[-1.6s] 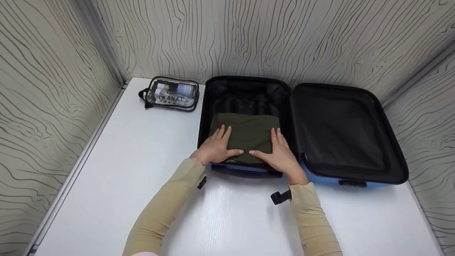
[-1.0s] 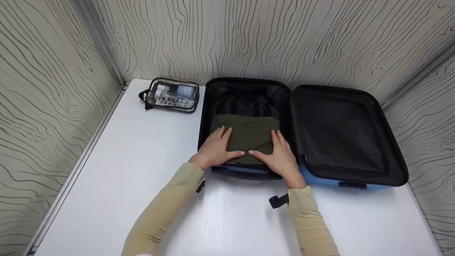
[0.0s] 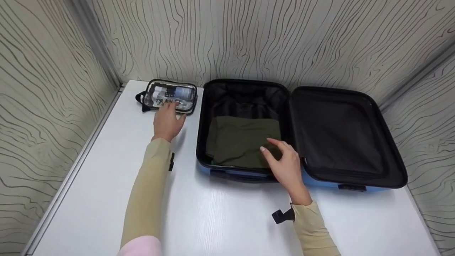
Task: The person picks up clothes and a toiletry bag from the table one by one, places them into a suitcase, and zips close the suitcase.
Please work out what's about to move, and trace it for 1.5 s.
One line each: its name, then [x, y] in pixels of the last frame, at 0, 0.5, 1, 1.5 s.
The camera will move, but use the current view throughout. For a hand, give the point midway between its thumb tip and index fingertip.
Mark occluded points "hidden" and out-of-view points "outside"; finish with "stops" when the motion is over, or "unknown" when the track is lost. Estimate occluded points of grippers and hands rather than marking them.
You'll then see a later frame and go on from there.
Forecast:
left hand: [187, 115] [186, 120] [189, 125] [189, 127]
right hand: [269, 150] [264, 157] stops

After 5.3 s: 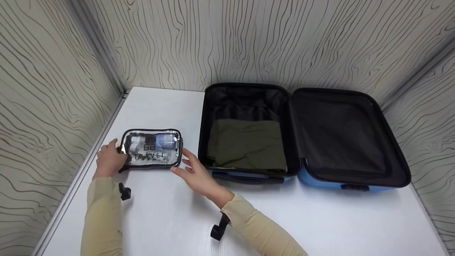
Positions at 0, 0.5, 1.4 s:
clear toiletry bag with black trim: [151, 149] [152, 148] [146, 139]
left hand: [127, 152] [129, 147] [121, 137]

